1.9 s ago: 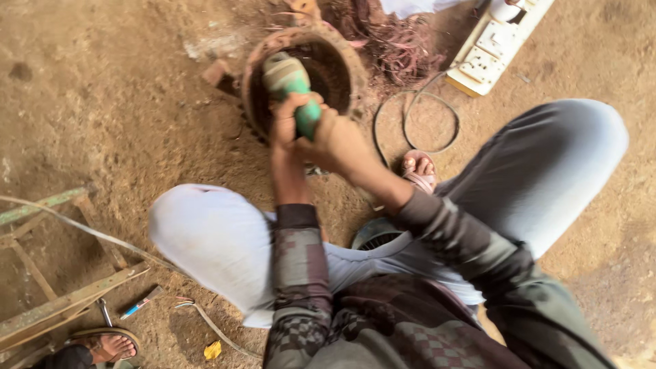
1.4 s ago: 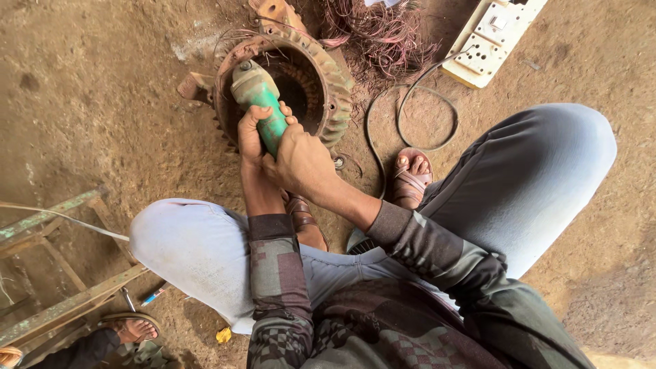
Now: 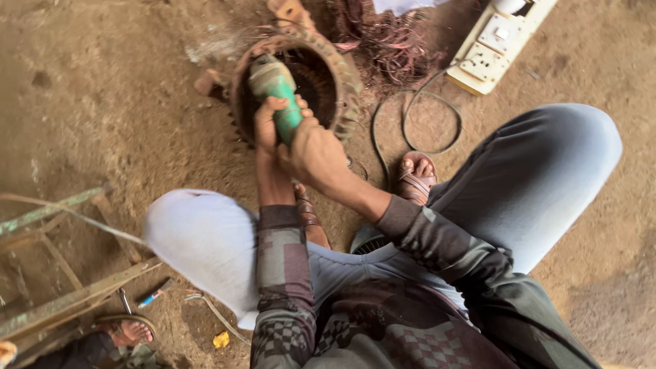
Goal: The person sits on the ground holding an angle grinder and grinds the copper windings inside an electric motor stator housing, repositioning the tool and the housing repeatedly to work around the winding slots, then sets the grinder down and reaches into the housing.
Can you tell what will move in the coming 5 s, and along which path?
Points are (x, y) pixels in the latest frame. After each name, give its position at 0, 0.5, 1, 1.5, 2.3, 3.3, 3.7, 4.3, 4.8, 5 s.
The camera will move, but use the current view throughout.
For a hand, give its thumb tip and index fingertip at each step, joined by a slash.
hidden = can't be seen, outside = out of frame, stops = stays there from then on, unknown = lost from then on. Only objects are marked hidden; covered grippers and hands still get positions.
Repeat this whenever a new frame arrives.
green angle grinder: (279, 98) (281, 96) (282, 96) (308, 106) (309, 106) (293, 114) (288, 109) (286, 103) (277, 106) (280, 101)
left hand: (283, 102)/(296, 98) (288, 101)/(298, 99) (291, 100)/(301, 98) (318, 96)/(329, 105) (284, 103)/(304, 90) (270, 109)/(305, 98) (263, 104)/(305, 100) (289, 104)/(302, 109) (280, 106)/(293, 107) (283, 105)/(296, 105)
right hand: (284, 144)/(308, 136) (290, 144)/(314, 134) (290, 147)/(316, 128) (316, 147)/(321, 140) (328, 172)/(322, 142) (302, 172)/(330, 127) (292, 171)/(319, 140) (284, 150)/(308, 142) (282, 149)/(306, 125) (289, 148)/(307, 134)

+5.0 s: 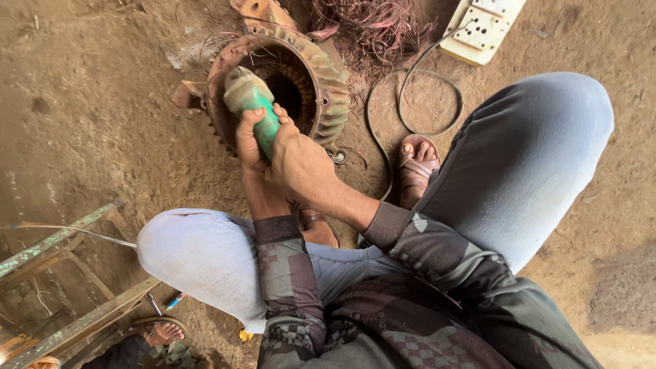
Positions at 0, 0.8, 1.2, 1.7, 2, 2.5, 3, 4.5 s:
green angle grinder: (256, 108) (254, 102) (256, 98) (253, 102) (255, 99) (256, 98) (256, 94) (258, 93)
left hand: (260, 111)/(275, 107) (256, 105)/(271, 100) (258, 101)/(273, 97) (256, 102)/(271, 99) (259, 100)/(272, 97) (259, 101)/(273, 97) (256, 96)/(271, 95) (254, 99)/(268, 94)
right hand: (272, 157)/(290, 139) (273, 146)/(286, 136) (271, 151)/(288, 136) (271, 148)/(287, 138) (274, 154)/(289, 135) (274, 149)/(290, 135) (268, 148)/(288, 133) (271, 140)/(287, 127)

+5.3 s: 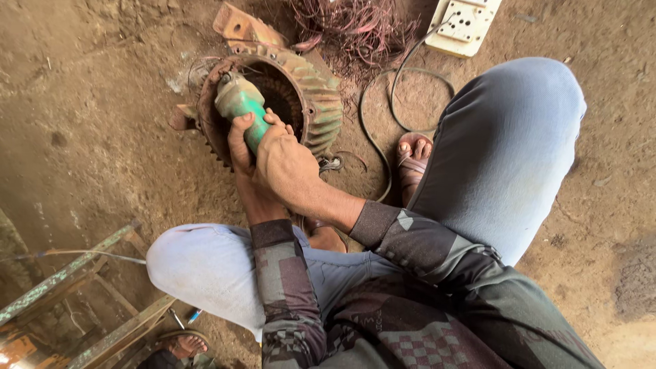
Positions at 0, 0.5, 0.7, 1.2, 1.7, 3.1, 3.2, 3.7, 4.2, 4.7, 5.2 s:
green angle grinder: (247, 111) (248, 111) (247, 110) (248, 110) (257, 111) (254, 110) (253, 111) (264, 109) (267, 104) (266, 106) (263, 111)
left hand: (242, 118)/(265, 112) (243, 121)/(264, 113) (244, 121)/(258, 111) (242, 117)/(263, 111) (267, 136)/(257, 119) (252, 125)/(266, 117) (251, 130)/(261, 119) (277, 105)/(287, 100) (281, 100)/(294, 93) (277, 108)/(293, 98) (279, 106)/(288, 102)
right hand: (266, 159)/(275, 150) (265, 152)/(277, 144) (267, 149)/(280, 138) (264, 153)/(278, 143) (263, 167)/(281, 150) (267, 158)/(281, 142) (266, 159)/(282, 147) (281, 161)/(306, 132) (290, 155)/(306, 126) (292, 157)/(309, 126) (282, 160)/(304, 134)

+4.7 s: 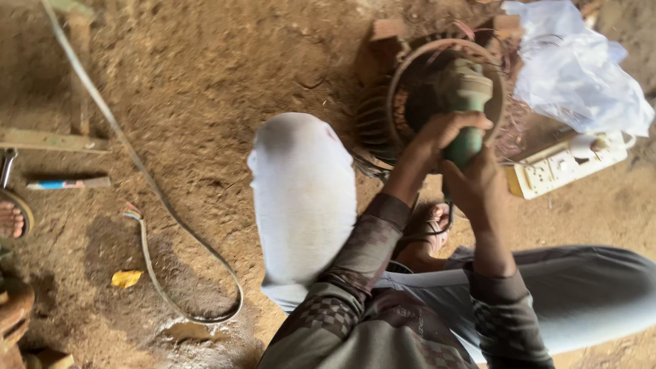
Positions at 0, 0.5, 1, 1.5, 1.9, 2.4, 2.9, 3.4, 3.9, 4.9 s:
green angle grinder: (464, 109) (462, 111) (467, 111) (468, 108) (467, 109) (464, 106) (477, 130) (539, 173) (418, 108) (405, 96)
left hand: (481, 123)/(483, 126) (478, 121)/(474, 123) (476, 121)/(474, 125) (479, 117)/(475, 120) (479, 118)/(475, 121) (475, 113)/(472, 115) (494, 133)/(486, 136) (571, 200)/(549, 178) (447, 132)/(435, 108) (430, 115)/(408, 63)
right hand: (444, 164)/(473, 154) (442, 160)/(470, 158) (440, 159)/(470, 155) (442, 159)/(473, 155) (442, 159)/(473, 154) (443, 159)/(473, 152) (464, 188)/(482, 164) (502, 226)/(489, 198) (470, 97)/(466, 83) (429, 71)/(433, 48)

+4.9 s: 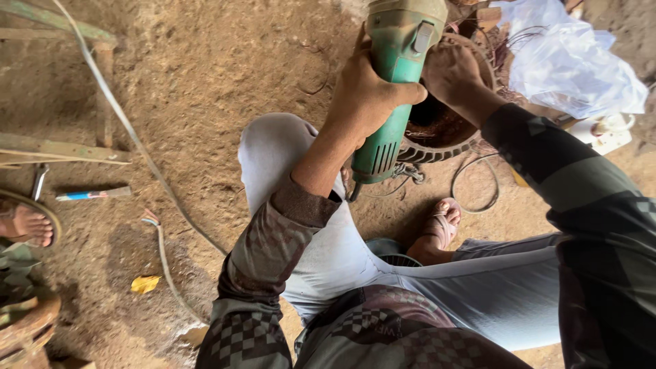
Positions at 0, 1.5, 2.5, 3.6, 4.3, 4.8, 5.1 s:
green angle grinder: (395, 80) (400, 84) (412, 82) (428, 78) (417, 82) (413, 82) (404, 84)
left hand: (418, 94)/(395, 51) (435, 69)/(415, 62) (451, 70)/(429, 67) (463, 77)/(444, 71) (449, 78)/(429, 74) (447, 70)/(424, 67) (440, 66)/(419, 64)
right hand: (422, 66)/(423, 46) (517, 68)/(513, 61) (459, 70)/(467, 66) (625, 135)/(627, 132) (561, 169)/(560, 142) (577, 97)/(566, 93) (422, 85)/(416, 62)

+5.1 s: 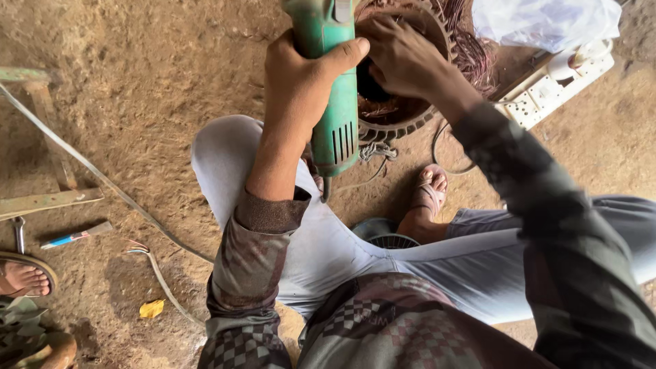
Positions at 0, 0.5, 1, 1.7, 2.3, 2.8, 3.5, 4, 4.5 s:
green angle grinder: (330, 74) (323, 85) (322, 85) (324, 80) (329, 70) (326, 67) (319, 66) (317, 55) (319, 63)
left hand: (360, 47)/(343, 48) (352, 58)/(332, 55) (352, 60)/(330, 56) (354, 56)/(335, 48) (356, 50)/(332, 32) (355, 44)/(333, 36) (346, 43)/(331, 38) (344, 31)/(328, 31) (347, 40)/(331, 39)
right hand: (367, 60)/(356, 36) (364, 36)/(360, 33) (366, 56)/(342, 33) (367, 58)/(344, 31) (378, 62)/(364, 46) (376, 67)/(378, 56) (395, 65)/(395, 65) (420, 59)/(424, 66) unknown

